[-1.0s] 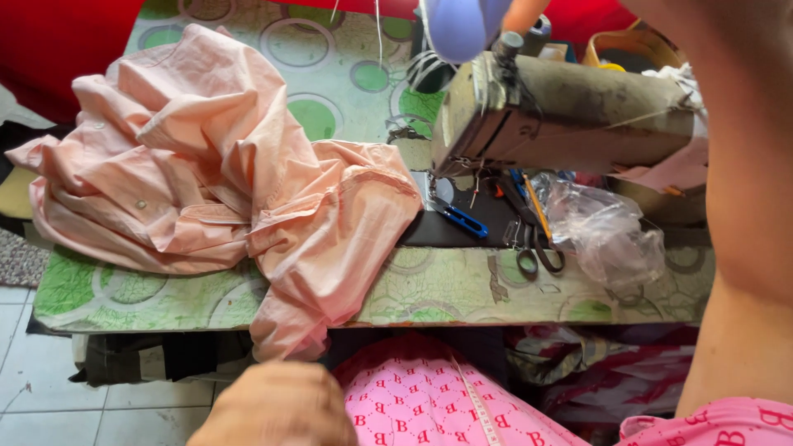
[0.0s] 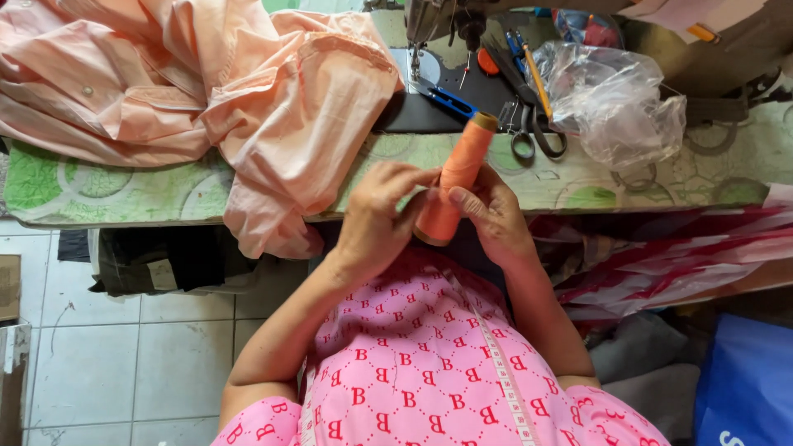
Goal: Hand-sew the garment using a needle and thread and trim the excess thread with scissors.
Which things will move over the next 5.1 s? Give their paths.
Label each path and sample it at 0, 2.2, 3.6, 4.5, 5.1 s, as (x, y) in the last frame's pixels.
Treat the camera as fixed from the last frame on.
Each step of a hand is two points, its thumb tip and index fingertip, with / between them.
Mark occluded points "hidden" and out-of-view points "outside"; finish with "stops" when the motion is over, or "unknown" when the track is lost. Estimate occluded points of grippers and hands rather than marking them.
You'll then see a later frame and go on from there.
orange thread cone: (455, 180) (452, 131) stops
blue thread snips: (447, 100) hidden (591, 194) hidden hidden
left hand: (434, 186)/(439, 164) outside (474, 226)/(469, 219) (478, 229)/(481, 231) (473, 220)/(479, 222)
right hand: (456, 187)/(452, 169) (451, 91)/(459, 86) (567, 185)/(581, 175) (481, 231)/(469, 254) (475, 232)/(466, 248)

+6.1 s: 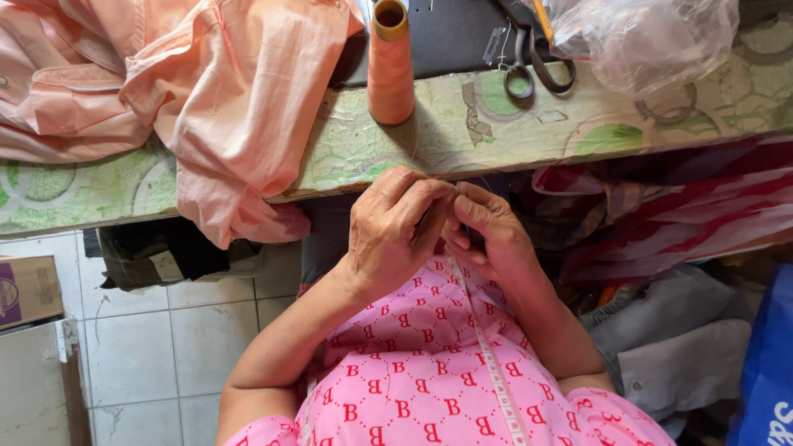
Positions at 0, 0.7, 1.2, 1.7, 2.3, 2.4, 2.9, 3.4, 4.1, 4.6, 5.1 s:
sewing needle with orange thread: (455, 187) (484, 90) outside outside (531, 1) (550, 4) (506, 48) (471, 52) (351, 154) (329, 165) (334, 170)
left hand: (449, 191)/(453, 193) (479, 87)/(492, 82) outside outside outside outside outside unknown
right hand: (457, 198)/(452, 224) (481, 97)/(481, 40) outside outside outside (570, 5)/outside (527, 52)/(519, 46) (490, 61)/(484, 55) (363, 149)/(361, 147) (344, 159)/(340, 163) (347, 173)/(343, 167)

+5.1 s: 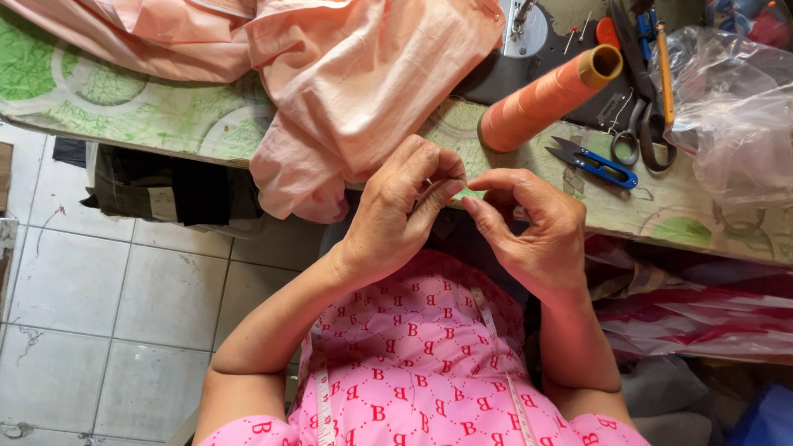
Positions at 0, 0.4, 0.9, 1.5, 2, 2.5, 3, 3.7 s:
sewing needle with orange thread: (463, 190) (471, 193) (484, 206) (484, 209) (482, 213) (482, 211) (487, 224) (497, 236)
left hand: (463, 178)/(462, 177) (464, 178)/(463, 183) (476, 213)/(478, 202) (476, 219)/(482, 205) (475, 220)/(482, 208) (475, 221)/(481, 211) (474, 215)/(493, 191) (493, 242)/(500, 231)
right hand: (469, 195)/(471, 188) (474, 196)/(478, 193) (490, 201)/(497, 201) (485, 211)/(493, 212) (485, 212)/(492, 214) (482, 208)/(492, 207) (507, 208)/(508, 209) (501, 240)/(500, 235)

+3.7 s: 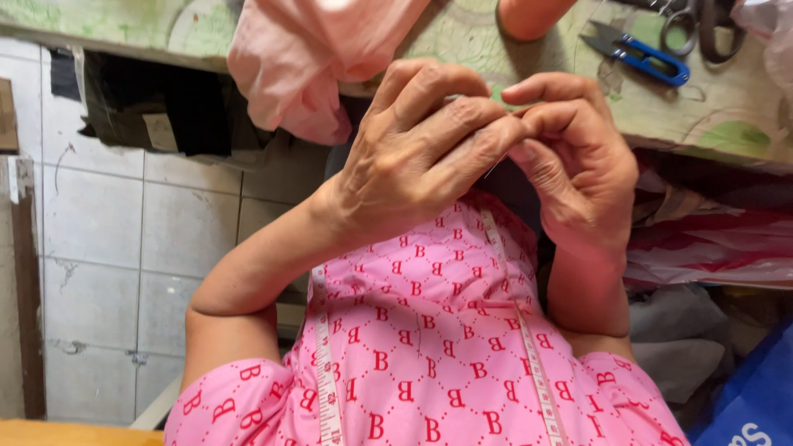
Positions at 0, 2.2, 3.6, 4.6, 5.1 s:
blue thread snips: (638, 55) (638, 55) outside outside (660, 46)
sewing needle with orange thread: (514, 130) hidden hidden (623, 146) (764, 182)
left hand: (509, 130)/(517, 120) outside unknown
right hand: (518, 137)/(518, 134) outside outside outside (573, 193)/(663, 31)

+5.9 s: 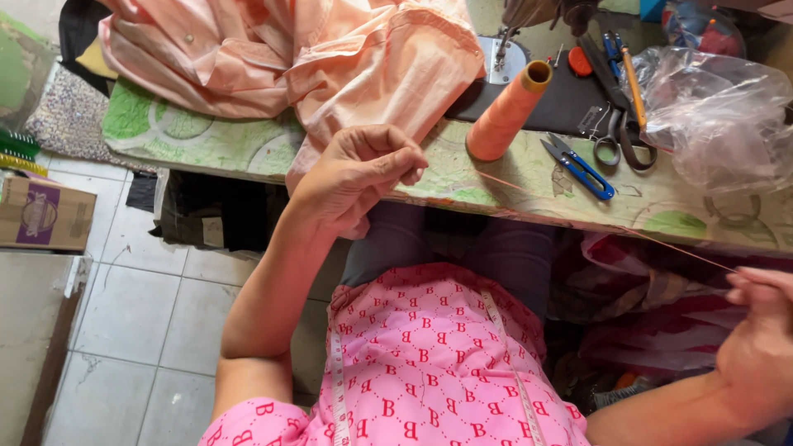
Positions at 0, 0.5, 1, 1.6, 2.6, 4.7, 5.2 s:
sewing needle with orange thread: (734, 270) hidden hidden (500, 206) (488, 217) hidden hidden
left hand: (411, 156)/(419, 162) (396, 134)/(413, 143) (407, 141)/(410, 161) (483, 201)/(477, 181) (485, 203)/(483, 203) (446, 206)/(442, 206) (428, 225)/(427, 228)

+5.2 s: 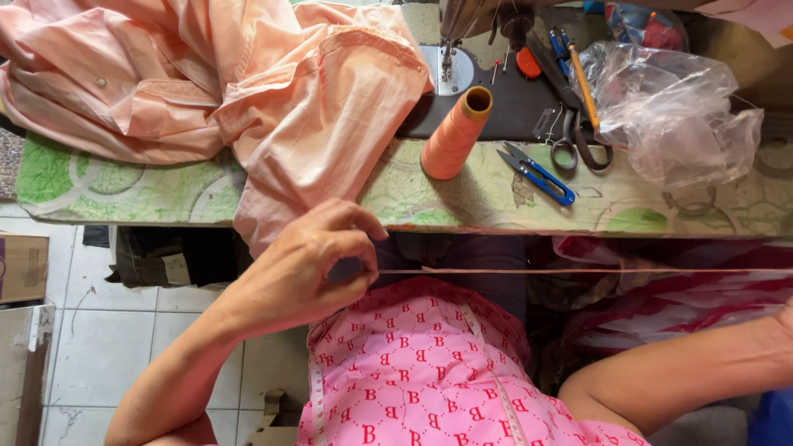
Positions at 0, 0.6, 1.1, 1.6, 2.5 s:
orange thread cone: (456, 134) (453, 137) (430, 27) outside outside
sewing needle with orange thread: hidden hidden (577, 195) (558, 199) hidden
peach shirt: (223, 93) (223, 93) (223, 93) (223, 93) (199, 74)
left hand: (372, 272)/(370, 276) (454, 184)/(455, 144) unknown

